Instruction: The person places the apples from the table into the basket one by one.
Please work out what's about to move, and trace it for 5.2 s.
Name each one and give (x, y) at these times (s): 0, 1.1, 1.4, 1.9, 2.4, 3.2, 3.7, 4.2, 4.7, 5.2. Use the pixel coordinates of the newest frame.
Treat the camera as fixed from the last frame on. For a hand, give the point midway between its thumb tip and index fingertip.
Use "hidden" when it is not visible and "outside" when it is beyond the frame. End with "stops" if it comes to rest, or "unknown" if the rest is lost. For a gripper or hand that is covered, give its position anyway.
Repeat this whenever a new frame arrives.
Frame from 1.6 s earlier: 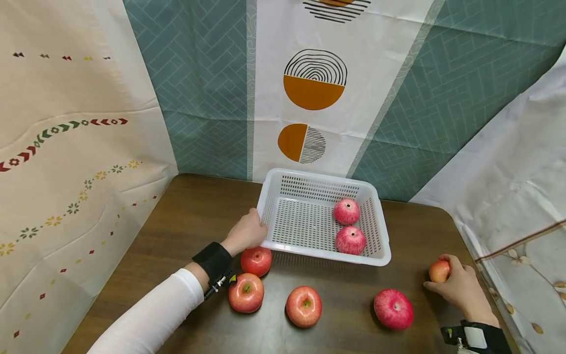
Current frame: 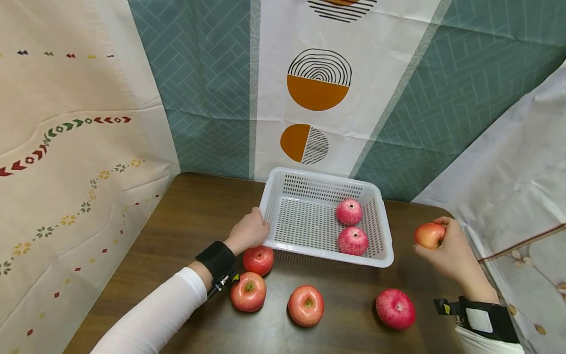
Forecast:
red-yellow apple: (431, 237) (351, 213) (340, 216) (333, 218) (330, 215) (329, 223) (330, 227) (330, 227) (334, 222) (334, 222)
right hand: (426, 234) (346, 216) (332, 218) (325, 221) (322, 218) (324, 226) (324, 230) (324, 229) (326, 220) (384, 223)

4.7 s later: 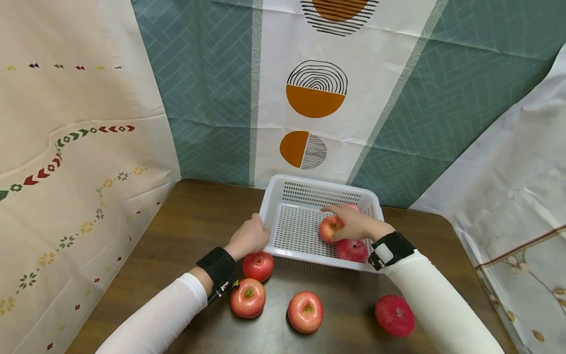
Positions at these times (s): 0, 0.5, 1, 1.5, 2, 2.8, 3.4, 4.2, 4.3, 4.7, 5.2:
left hand: (260, 226) (261, 223) (258, 222) (261, 222) (263, 220) (207, 256) (196, 300) (194, 302) (194, 301) (195, 299) (198, 294)
right hand: (325, 224) (382, 226) (380, 240) (377, 243) stops

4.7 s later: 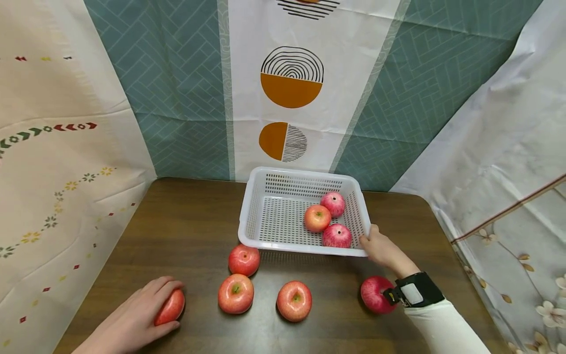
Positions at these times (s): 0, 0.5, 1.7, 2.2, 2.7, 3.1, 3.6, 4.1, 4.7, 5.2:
red-yellow apple: (166, 306) (169, 300) (231, 252) (270, 239) (296, 220) (307, 223) (308, 228) stops
left hand: (178, 306) (181, 300) (245, 259) (283, 243) (306, 223) (314, 224) (319, 229) (318, 237) stops

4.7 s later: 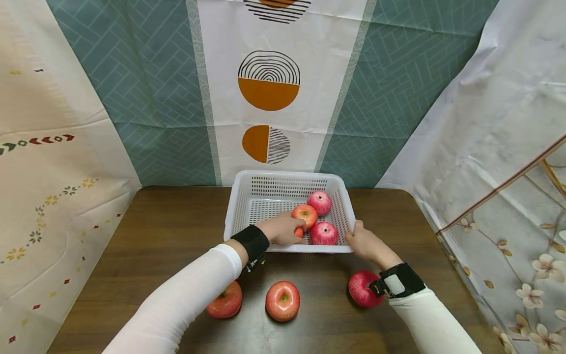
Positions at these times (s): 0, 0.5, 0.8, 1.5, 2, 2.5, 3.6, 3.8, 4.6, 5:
left hand: (302, 240) (302, 240) (302, 240) (303, 239) (304, 234) (297, 221) (240, 267) (233, 280) (231, 307) (230, 311)

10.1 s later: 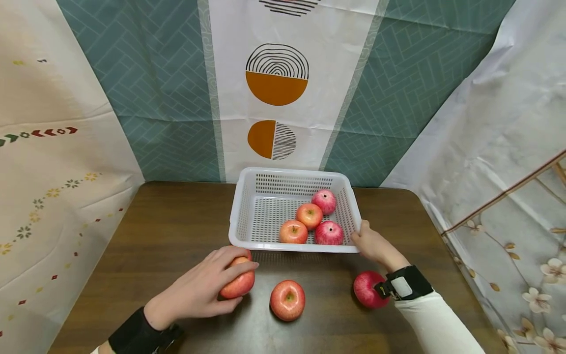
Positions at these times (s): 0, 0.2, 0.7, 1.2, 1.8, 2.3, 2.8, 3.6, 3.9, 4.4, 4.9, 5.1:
red-yellow apple: (235, 277) (242, 267) (252, 240) (266, 219) (280, 204) (288, 195) (287, 197) (291, 195) (291, 198) stops
left hand: (246, 284) (250, 273) (262, 245) (272, 225) (288, 207) (296, 198) (294, 202) (297, 198) (297, 202) stops

